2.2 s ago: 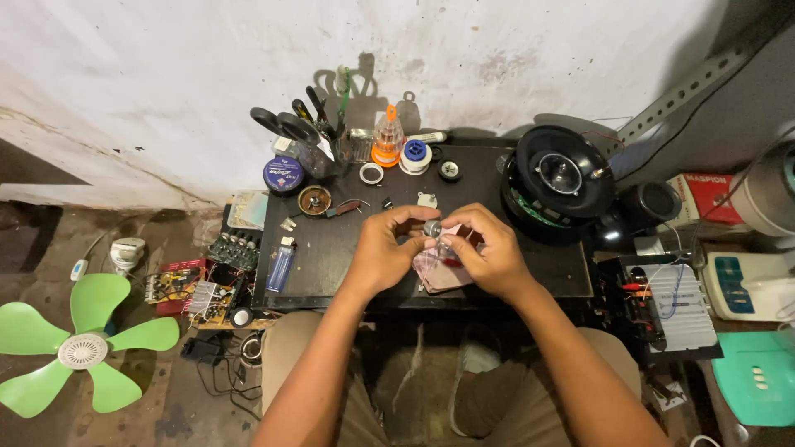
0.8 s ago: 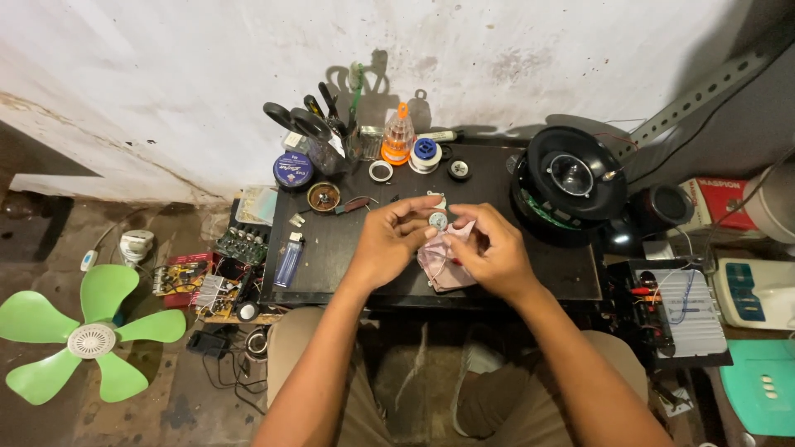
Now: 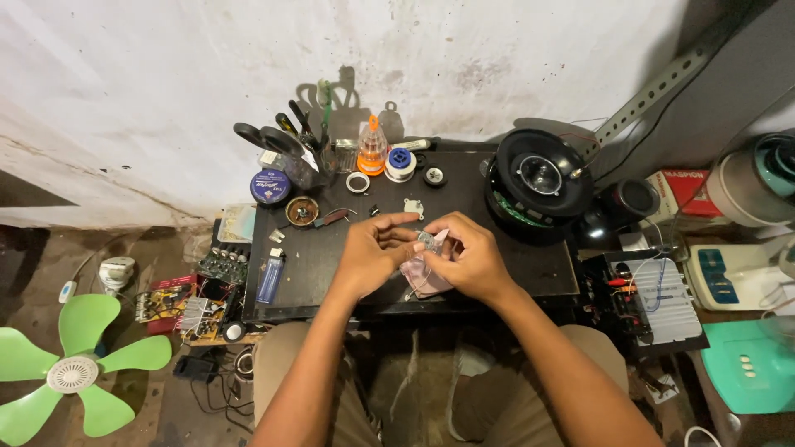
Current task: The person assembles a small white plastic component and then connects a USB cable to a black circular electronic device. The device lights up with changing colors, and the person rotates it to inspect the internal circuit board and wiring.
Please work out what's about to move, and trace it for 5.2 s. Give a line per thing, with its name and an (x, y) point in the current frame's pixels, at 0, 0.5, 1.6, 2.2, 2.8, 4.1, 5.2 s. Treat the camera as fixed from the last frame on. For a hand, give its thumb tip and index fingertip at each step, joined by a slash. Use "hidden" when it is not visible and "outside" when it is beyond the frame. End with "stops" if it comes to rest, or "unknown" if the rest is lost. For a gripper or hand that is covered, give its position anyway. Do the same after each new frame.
small round silver motor with wires: (426, 240) (479, 209) (476, 209) (473, 206) (459, 209) stops
small white plastic gear housing: (414, 207) (414, 207) (418, 207) (432, 186) (428, 184) (444, 196) (445, 194)
pink cloth: (425, 273) (441, 260) stops
left hand: (423, 249)/(417, 217) (403, 248)/(402, 230) (419, 218)/(413, 200) (434, 199)/(428, 185) (416, 184)/(430, 185) (437, 192)/(441, 194) (441, 194)/(440, 193)
right hand: (421, 252)/(428, 231) (479, 217)/(477, 203) (473, 220)/(479, 193) (470, 219)/(484, 195) (456, 221)/(469, 198) (453, 217)/(463, 198) (450, 216)/(462, 196)

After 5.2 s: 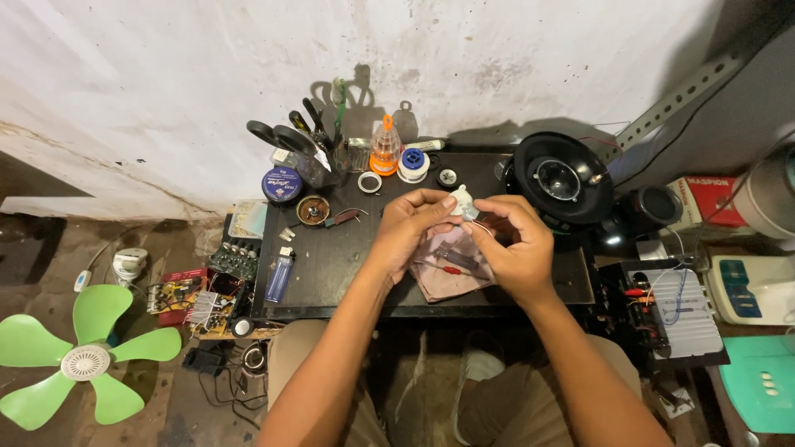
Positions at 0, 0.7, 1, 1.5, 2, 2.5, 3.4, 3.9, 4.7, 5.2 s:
small round silver motor with wires: (470, 212) (471, 212) (471, 211) (473, 210) (472, 211) (476, 212) (469, 215) (466, 220) (461, 227) (465, 232)
small white plastic gear housing: (460, 200) (462, 200) (465, 202) (467, 203) (463, 202) (469, 200) (462, 207) (450, 208) (411, 215) (419, 222)
left hand: (455, 200)/(454, 198) (461, 206)/(458, 199) (463, 209)/(458, 200) (463, 211)/(458, 199) (472, 218)/(458, 199) (466, 207)/(459, 201) (473, 218)/(459, 200) (458, 217)/(444, 203) (420, 225)/(405, 206) (424, 236)/(416, 213)
right hand: (464, 222)/(478, 203) (464, 220)/(479, 202) (463, 221)/(479, 202) (465, 221)/(484, 201) (468, 220)/(482, 201) (467, 221)/(484, 200) (470, 230)/(475, 194) (460, 222)/(464, 198) (459, 239)/(464, 222) (590, 207)/(608, 203)

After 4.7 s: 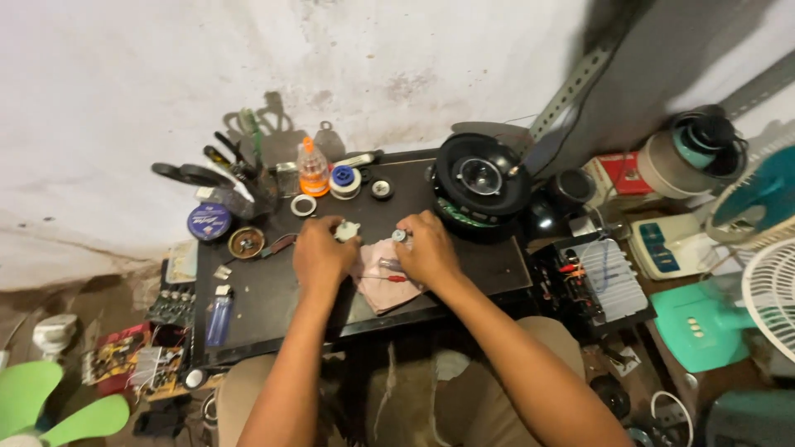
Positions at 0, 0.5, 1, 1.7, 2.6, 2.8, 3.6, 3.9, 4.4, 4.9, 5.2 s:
black round lid with clear dome: (482, 175) (482, 175) (479, 174) (538, 280) (627, 387) (617, 377) (618, 371) stops
left hand: (356, 240)/(340, 223) (363, 249)/(352, 228) (366, 248)/(354, 225) (353, 242)/(332, 217) (380, 245)/(357, 224) (377, 245)/(355, 226) (374, 246)/(354, 222) (373, 245)/(354, 222) (369, 242)/(351, 218) (367, 237)/(352, 216) (358, 231)/(349, 214)
right hand: (399, 246)/(401, 229) (509, 198)/(524, 192) (523, 190)/(530, 189) (624, 295)/(616, 264) (654, 432)/(667, 431) (639, 419)/(652, 417) (631, 417)/(634, 411) (632, 420)/(636, 414) (649, 366)/(655, 361) (517, 298)/(517, 282) (548, 274)/(552, 256)

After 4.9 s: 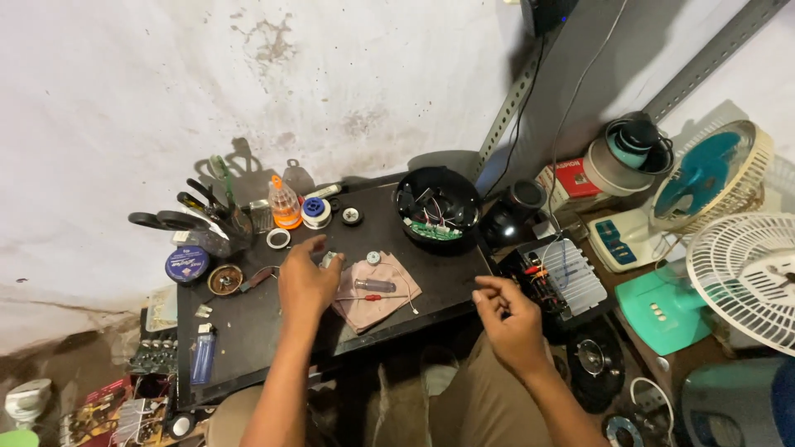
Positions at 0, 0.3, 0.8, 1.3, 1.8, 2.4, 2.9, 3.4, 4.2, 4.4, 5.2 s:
gray USB cable: (569, 106) (569, 106) (569, 106) (587, 65) (537, 162) (497, 204) (541, 213) (587, 199) (518, 292) (516, 290) (499, 256)
left hand: (339, 256)/(324, 238) (330, 251)/(321, 237) (477, 52)/outside outside (581, 182)/(579, 195) (522, 207)/(529, 165) (580, 208)/(581, 183) (588, 231)/(594, 240) (523, 327)/(523, 317) (524, 326)/(522, 311) (393, 196)/(381, 187)
right hand: (479, 295)/(479, 281) (499, 268)/(501, 252) unknown

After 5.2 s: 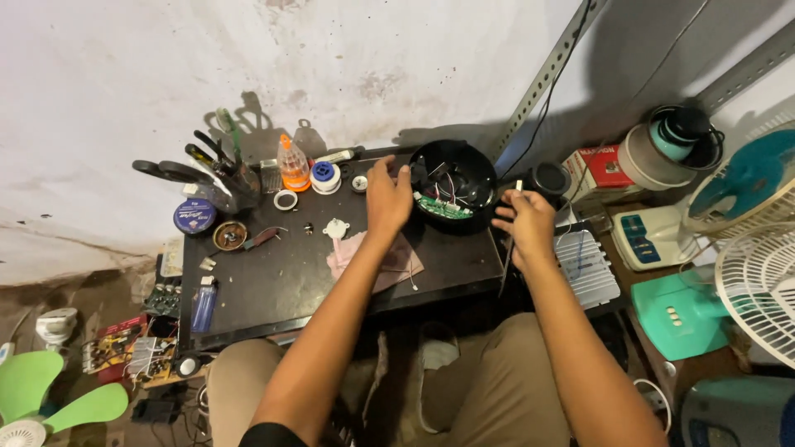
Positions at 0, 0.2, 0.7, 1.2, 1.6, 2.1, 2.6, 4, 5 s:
black bowl-shaped device with circuit board: (452, 184) (455, 181) (438, 188) (378, 185) (357, 184) (358, 185) (367, 183) (369, 186) (364, 177)
gray USB cable: (509, 242) (504, 243) (502, 238) (464, 245) (427, 234) (429, 279) (466, 285) (429, 282) (435, 283)
left hand: (403, 169)/(392, 159) (411, 157)/(410, 161) (395, 145)/(396, 159) (332, 169)/(354, 182) (308, 176)/(339, 184) (310, 176)/(339, 185) (314, 173)/(342, 179) (319, 185)/(348, 188) (312, 194)/(323, 185)
right hand: (515, 193)/(508, 193) (509, 186)/(501, 186) (511, 190)/(502, 191) (472, 188)/(463, 184) (427, 226)/(430, 210) (414, 231)/(414, 217) (439, 220)/(441, 208) (413, 232)/(413, 223) (418, 228)/(417, 221)

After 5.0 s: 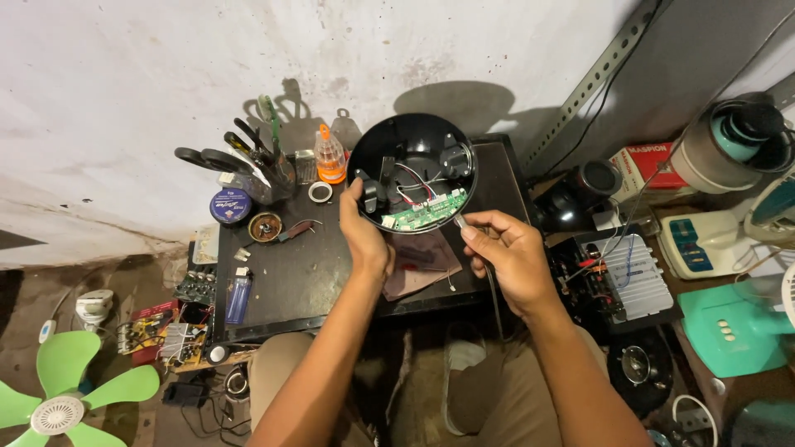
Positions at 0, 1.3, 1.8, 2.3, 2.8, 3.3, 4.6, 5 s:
black bowl-shaped device with circuit board: (411, 173) (416, 173) (420, 174) (464, 201) (487, 192) (491, 186) stops
gray USB cable: (493, 292) (497, 296) (498, 293) (477, 293) stops
left hand: (351, 188)/(362, 179) (367, 191)/(352, 152) (370, 187)/(366, 153) (418, 179)/(424, 160) (390, 167)/(399, 157) (371, 168)/(364, 148) (409, 190)/(406, 173) (379, 179)/(376, 161)
right hand: (466, 229)/(463, 221) (470, 228)/(467, 229) (471, 230)/(467, 235) (512, 206)/(502, 210) (532, 203)/(522, 207) (531, 197)/(527, 199) (497, 239)/(526, 181) (503, 235)/(533, 192)

